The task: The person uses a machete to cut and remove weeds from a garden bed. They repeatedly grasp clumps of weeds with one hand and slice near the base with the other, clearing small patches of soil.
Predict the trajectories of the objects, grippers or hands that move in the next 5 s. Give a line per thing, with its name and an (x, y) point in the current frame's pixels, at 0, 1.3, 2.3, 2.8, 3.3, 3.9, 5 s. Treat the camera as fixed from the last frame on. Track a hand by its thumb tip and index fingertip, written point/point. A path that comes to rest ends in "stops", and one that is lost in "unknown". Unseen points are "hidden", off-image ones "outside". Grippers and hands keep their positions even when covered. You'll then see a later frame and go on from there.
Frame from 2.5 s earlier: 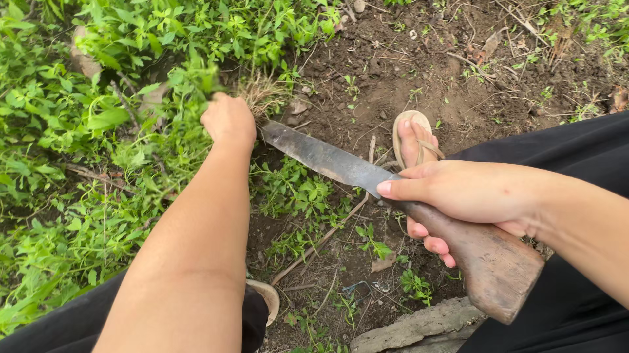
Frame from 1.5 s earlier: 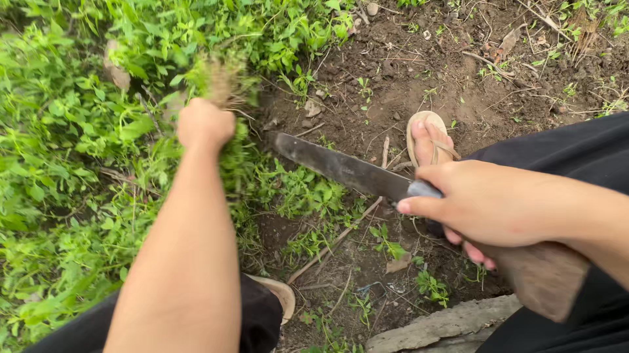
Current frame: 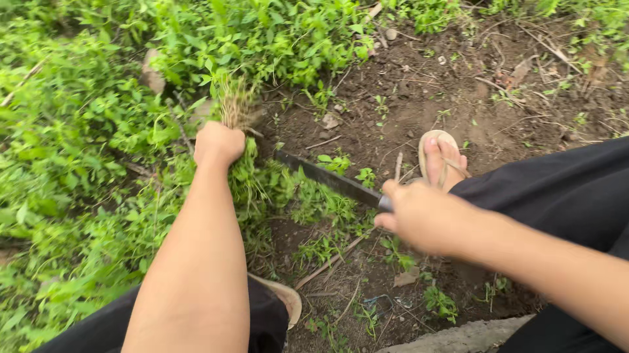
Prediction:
machete with wooden handle: (378, 201) (433, 225) (385, 221) (399, 225) (392, 220) (498, 148) (513, 113)
bunch of uprooted green weeds: (238, 152) (259, 193) (259, 190) (251, 197) (253, 193) (285, 87) (324, 100)
left hand: (235, 133)/(224, 136) (259, 180)/(256, 184) (264, 171)/(256, 178) (255, 172)/(253, 179) (253, 159)/(250, 167) (283, 50)/(283, 50) (347, 96)/(348, 98)
right hand: (376, 221)/(394, 207) (436, 229)/(462, 240) (391, 242)/(408, 226) (401, 223)/(420, 248) (382, 233)/(407, 226) (501, 167)/(520, 175) (513, 122)/(526, 138)

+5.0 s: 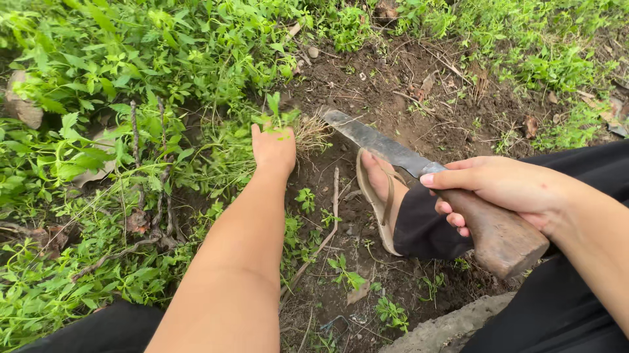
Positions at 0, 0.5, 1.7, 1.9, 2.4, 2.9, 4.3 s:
machete with wooden handle: (423, 170) (433, 196) (425, 253) (421, 254) (407, 237) (421, 236) (392, 266)
bunch of uprooted green weeds: (260, 145) (255, 144) (246, 235) (252, 235) (255, 236) (268, 221) (235, 240)
left hand: (283, 142)/(284, 143) (269, 142)/(260, 137) (245, 219)/(232, 214) (250, 216)/(235, 213) (268, 216)/(240, 212) (267, 203)/(254, 200) (240, 223)/(229, 224)
right hand: (423, 178)/(435, 192) (443, 202)/(454, 223) (426, 261)/(438, 262) (425, 266)/(442, 267) (416, 243)/(431, 246) (419, 243)/(451, 256) (391, 283)/(415, 288)

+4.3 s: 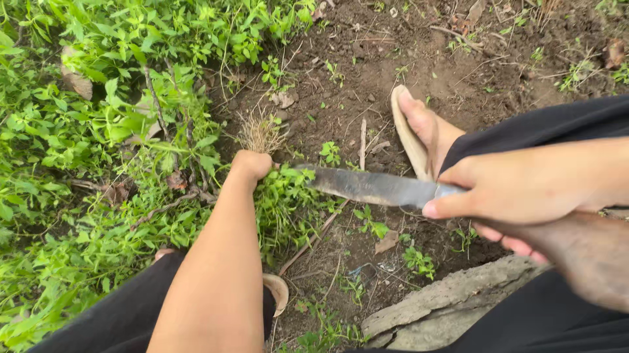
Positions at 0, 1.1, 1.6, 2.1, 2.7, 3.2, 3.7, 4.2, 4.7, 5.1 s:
machete with wooden handle: (432, 195) (449, 149) (412, 160) (404, 180) (407, 135) (467, 76) (476, 119) (432, 152) (441, 113) (428, 149)
bunch of uprooted green weeds: (271, 181) (258, 198) (234, 198) (240, 192) (195, 202) (256, 149) (283, 171) (250, 167) (241, 210) (237, 231)
left hand: (274, 165)/(264, 167) (251, 178)/(249, 179) (233, 184)/(223, 183) (249, 177)/(233, 180) (203, 175)/(185, 184) (269, 139)/(252, 136) (270, 155)/(265, 151) (258, 151)/(240, 151) (245, 193)/(229, 198) (230, 218)/(219, 221)
right hand: (431, 212)/(458, 217) (481, 168)/(469, 141) (425, 172)/(436, 169) (418, 189)/(434, 187) (432, 153)/(428, 123) (520, 86)/(507, 58) (508, 132)/(504, 121) (451, 171)/(442, 137) (475, 134)/(473, 110) (456, 169)/(450, 143)

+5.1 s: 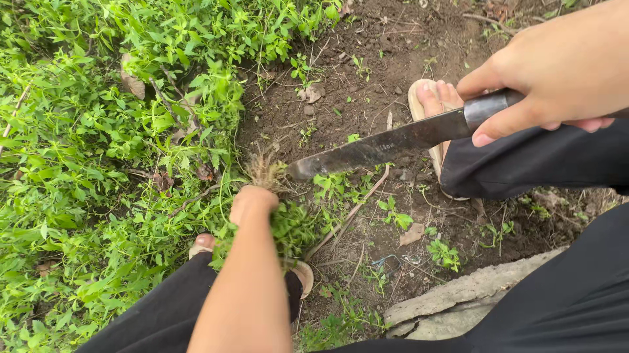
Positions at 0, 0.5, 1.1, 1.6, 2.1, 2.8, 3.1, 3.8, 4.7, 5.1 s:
machete with wooden handle: (454, 124) (410, 163) (422, 181) (422, 123) (517, 54) (537, 117) (540, 109) (513, 157) (577, 110) (579, 123)
bunch of uprooted green weeds: (272, 214) (257, 219) (260, 220) (232, 179) (331, 168) (329, 180) (331, 178) (333, 178) (339, 131) (346, 148)
left hand: (266, 201)/(256, 204) (251, 209)/(247, 211) (265, 197)/(271, 199) (238, 149)/(236, 156) (341, 158)/(323, 155) (329, 164)/(322, 168) (332, 161)/(330, 164) (338, 159)/(343, 164) (339, 118)/(328, 120) (353, 132)/(349, 134)
right hand: (483, 141)/(478, 118) (425, 173)/(452, 161) (428, 195)/(437, 171) (452, 139)/(448, 104) (542, 65)/(547, 61) (578, 126)/(568, 126) (576, 130)/(566, 120) (543, 170)/(553, 146) outside outside

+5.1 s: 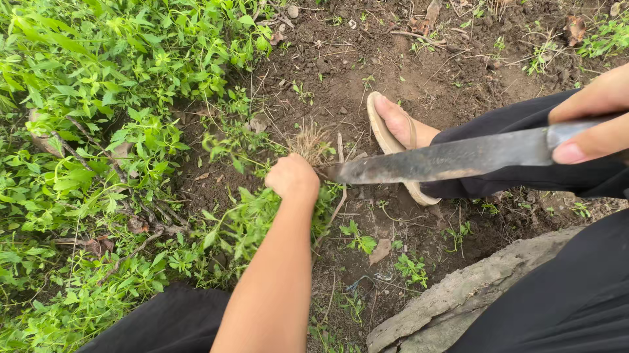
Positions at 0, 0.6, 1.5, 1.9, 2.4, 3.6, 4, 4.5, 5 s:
machete with wooden handle: (501, 152) (491, 165) (475, 127) (494, 131) (526, 155) (491, 185) (488, 191) (478, 188) (505, 147)
bunch of uprooted green weeds: (293, 188) (296, 191) (250, 172) (326, 188) (330, 195) (320, 195) (316, 198) (314, 199) (274, 172)
left hand: (298, 172)/(294, 173) (296, 180)/(288, 175) (258, 154)/(244, 155) (341, 169)/(311, 175) (331, 182)/(320, 181) (324, 181)/(326, 182) (320, 178)/(321, 181) (315, 179)/(316, 180) (282, 137)/(279, 143)
right hand: (567, 155)/(558, 140) (508, 178)/(515, 177) (507, 150)/(521, 131) (522, 154)/(531, 141) (585, 157)/(575, 135) (504, 206)/(515, 203) (496, 213)/(515, 216) (486, 203)/(505, 211) (534, 169)/(526, 165)

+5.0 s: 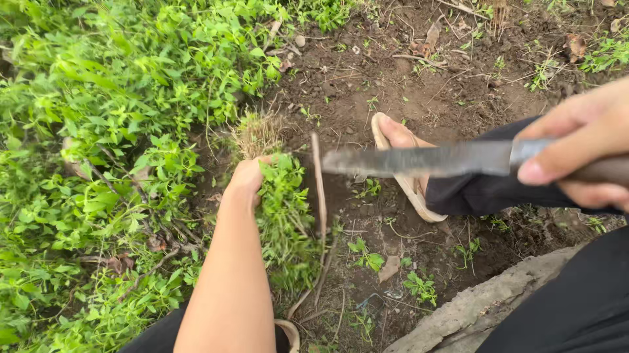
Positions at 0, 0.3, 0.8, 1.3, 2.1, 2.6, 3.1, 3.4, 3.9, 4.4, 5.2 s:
machete with wooden handle: (491, 158) (469, 75) (429, 86) (417, 95) (366, 93) (253, 115) (241, 200) (211, 274) (127, 275) (61, 40) (179, 203)
bunch of uprooted green weeds: (275, 191) (318, 185) (326, 210) (320, 205) (233, 201) (157, 198) (36, 330) (74, 339) (90, 327) (101, 332) outside
left hand: (281, 157)/(279, 163) (334, 176)/(327, 175) (350, 199)/(351, 184) (341, 197)/(327, 187) (239, 182)/(223, 190) (151, 174)/(137, 174) (23, 308)/(12, 335) (53, 318)/(46, 343) (67, 310)/(66, 330) (73, 314)/(76, 335) outside
right hand: (519, 179)/(514, 174) (463, 96)/(493, 107) (428, 92)/(469, 110) (412, 100)/(456, 121) (355, 106)/(429, 128) (252, 125)/(321, 140) (256, 228)/(292, 219) (234, 303)/(244, 274) (170, 307)/(177, 264) (115, 87)/(125, 47) (204, 213)/(191, 185)

